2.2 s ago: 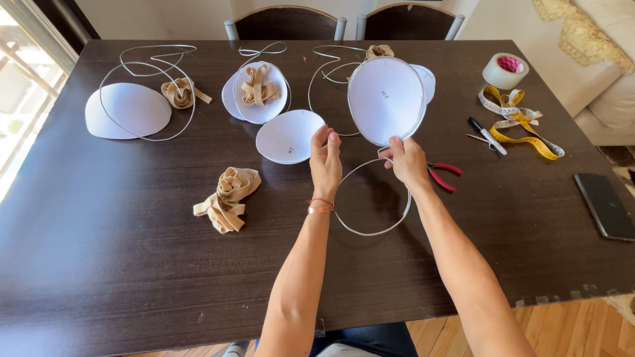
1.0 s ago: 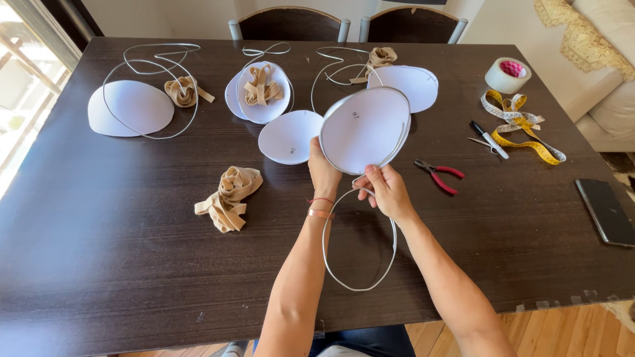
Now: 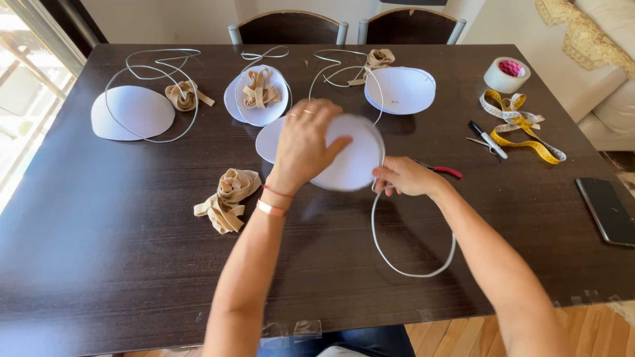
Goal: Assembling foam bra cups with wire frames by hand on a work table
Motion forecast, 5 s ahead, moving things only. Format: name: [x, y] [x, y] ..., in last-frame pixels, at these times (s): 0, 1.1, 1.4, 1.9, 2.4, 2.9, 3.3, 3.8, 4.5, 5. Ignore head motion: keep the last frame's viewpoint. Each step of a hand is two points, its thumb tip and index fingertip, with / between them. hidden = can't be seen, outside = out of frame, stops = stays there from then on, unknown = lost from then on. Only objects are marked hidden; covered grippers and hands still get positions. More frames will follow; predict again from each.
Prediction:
white foam bra cup: [344, 153] [330, 174] stops
double-loop silver wire frame: [378, 185] [390, 166] [387, 171] [387, 176] [388, 179] [392, 182] [405, 182] [405, 191] [408, 196] [410, 200]
left hand: [348, 138]/[341, 109] [320, 159]/[322, 158] [327, 172]/[322, 170] [360, 167]/[350, 166] [361, 168]/[347, 176] [365, 166]/[351, 175] [358, 166]/[349, 172] [363, 167]/[348, 176] stops
right hand: [374, 170]/[376, 180] [369, 165]/[376, 145] [367, 162]/[371, 160] [366, 167]/[367, 163] [364, 167]/[370, 167] [367, 167]/[373, 164] [375, 170]/[383, 169] [365, 168]/[373, 170] [370, 167]/[377, 172] [366, 164]/[374, 167]

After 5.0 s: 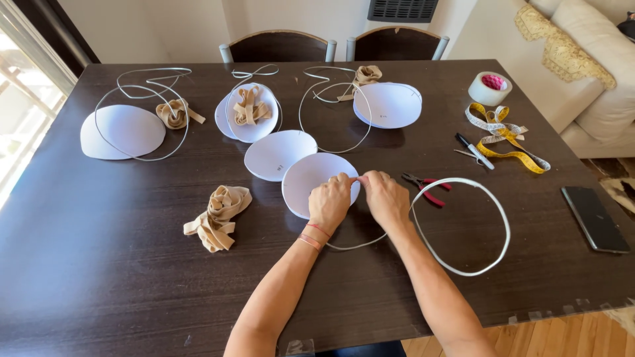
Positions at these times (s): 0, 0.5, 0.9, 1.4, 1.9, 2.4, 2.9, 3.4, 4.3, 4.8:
double-loop silver wire frame: [403, 212] [401, 216] [415, 206] [416, 204] [424, 202] [427, 143] [340, 145] [312, 133] [323, 148] [303, 156]
left hand: [356, 178]/[342, 189] [357, 178]/[343, 188] [348, 173]/[349, 177] [344, 171]/[350, 181] [350, 171]/[358, 182] [321, 146]/[337, 138] [367, 178]/[341, 145] [300, 141]/[305, 128] [316, 167]/[315, 147] [310, 150]/[310, 157]
right hand: [359, 178]/[367, 180] [360, 176]/[365, 179] [394, 163]/[386, 158] [382, 160]/[375, 167] [385, 170]/[382, 161] [435, 83]/[426, 83] [380, 105]/[373, 110] [364, 143]/[361, 142] [387, 154]/[392, 153] [366, 165]/[369, 154]

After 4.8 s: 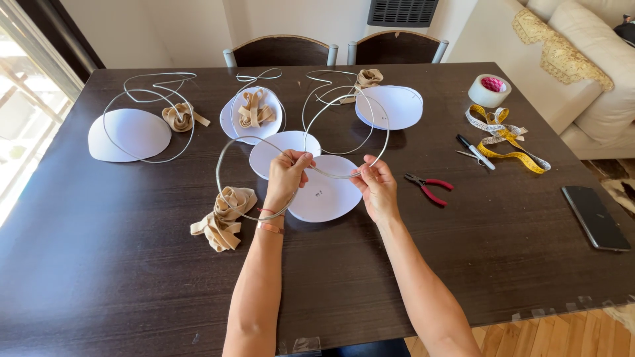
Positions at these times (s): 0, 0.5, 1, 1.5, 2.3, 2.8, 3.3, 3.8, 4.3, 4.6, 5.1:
double-loop silver wire frame: [303, 159] [317, 161] [306, 159] [306, 159] [309, 157] [310, 159] [307, 157] [307, 159] [305, 154] [328, 162] [345, 167]
left hand: [310, 153]/[310, 160] [326, 167]/[324, 160] [311, 157]/[311, 157] [310, 157]/[311, 155] [316, 163]/[313, 156] [315, 163]/[312, 159] [314, 159]/[311, 157] [314, 160]/[312, 158] [308, 155]/[306, 152] [331, 165]/[330, 159] [338, 168]/[343, 166]
right hand: [365, 167]/[368, 156] [375, 165]/[377, 159] [366, 169]/[367, 163] [365, 169]/[368, 163] [366, 168]/[370, 163] [370, 170]/[371, 166] [365, 169]/[367, 163] [366, 172]/[368, 162] [362, 169]/[373, 163] [349, 179]/[362, 165] [352, 175]/[367, 174]

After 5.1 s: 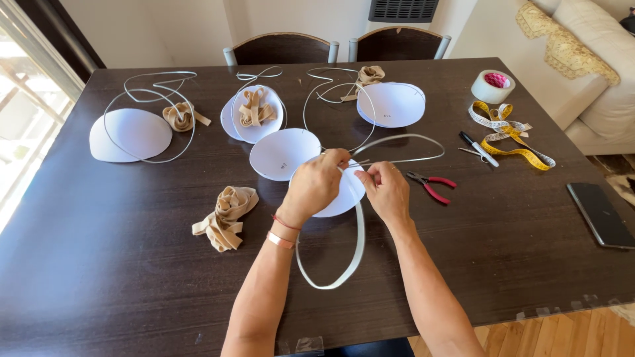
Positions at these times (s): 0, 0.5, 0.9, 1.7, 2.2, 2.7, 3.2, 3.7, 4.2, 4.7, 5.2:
white foam bra cup: [327, 185] [327, 185] [327, 185] [327, 185] [339, 171] [360, 159] [365, 151] [391, 143] [403, 161] [395, 162] [387, 152]
double-loop silver wire frame: [347, 165] [336, 163] [317, 153] [297, 154] [300, 165] [308, 167] [307, 166] [327, 165] [336, 168] [333, 166] [322, 162]
left hand: [340, 166]/[345, 163] [342, 164]/[343, 158] [324, 156]/[321, 153] [304, 151]/[300, 150] [299, 153]/[306, 161] [311, 175]/[307, 162] [311, 168]/[310, 167] [333, 167]/[331, 164] [342, 170]/[340, 165] [339, 170]/[339, 161] [328, 164]/[326, 160]
right hand: [354, 172]/[369, 172] [358, 174]/[369, 171] [355, 176]/[367, 177] [397, 160]/[398, 159] [367, 175]/[375, 172] [392, 165]/[394, 159] [393, 167]/[407, 148] [371, 161]/[381, 162] [356, 167]/[365, 170] [343, 176]/[347, 177] [333, 193]/[343, 169]

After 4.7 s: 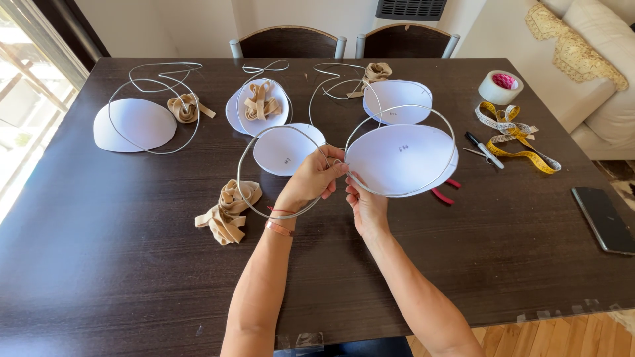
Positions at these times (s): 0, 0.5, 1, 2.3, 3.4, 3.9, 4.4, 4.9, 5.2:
white foam bra cup: [402, 160] [395, 150] [384, 150] [384, 147] [386, 151] [386, 150] [385, 164] [388, 172] [390, 177]
double-loop silver wire frame: [338, 163] [328, 158] [320, 157] [325, 156] [327, 158] [328, 157] [327, 163] [331, 167] [333, 170]
left hand: [345, 167]/[344, 158] [334, 160]/[331, 156] [325, 160]/[324, 152] [330, 163]/[331, 149] [330, 163]/[333, 156] [331, 163]/[333, 158] [331, 169]/[334, 165] [332, 174]/[335, 169] [334, 177]/[339, 172]
right hand: [348, 173]/[352, 174] [337, 190]/[349, 166] [432, 156]/[389, 138] [446, 158]/[389, 131] [449, 164]/[397, 132] [442, 162]/[395, 136] [452, 161]/[410, 136] [457, 166]/[408, 140] [450, 173]/[416, 146]

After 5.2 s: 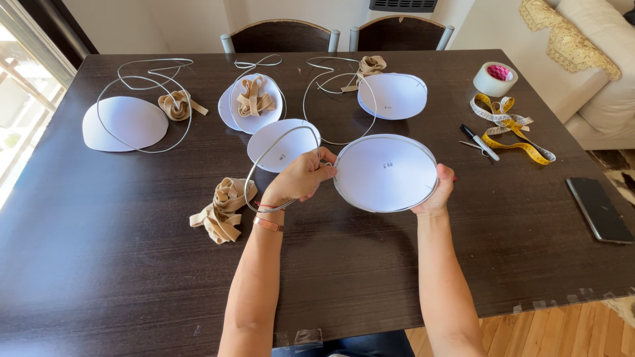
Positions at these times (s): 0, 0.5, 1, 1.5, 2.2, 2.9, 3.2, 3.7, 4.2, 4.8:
white foam bra cup: [386, 173] [385, 180] [385, 178] [384, 166] [379, 159] [380, 159] [382, 159] [387, 156] stops
right hand: [446, 166]/[411, 140] [431, 159]/[403, 141] [435, 161]/[409, 149] [460, 157]/[407, 139] [450, 149]/[404, 129] [460, 161]/[408, 132] [464, 164]/[408, 130] [455, 152]/[414, 126] stops

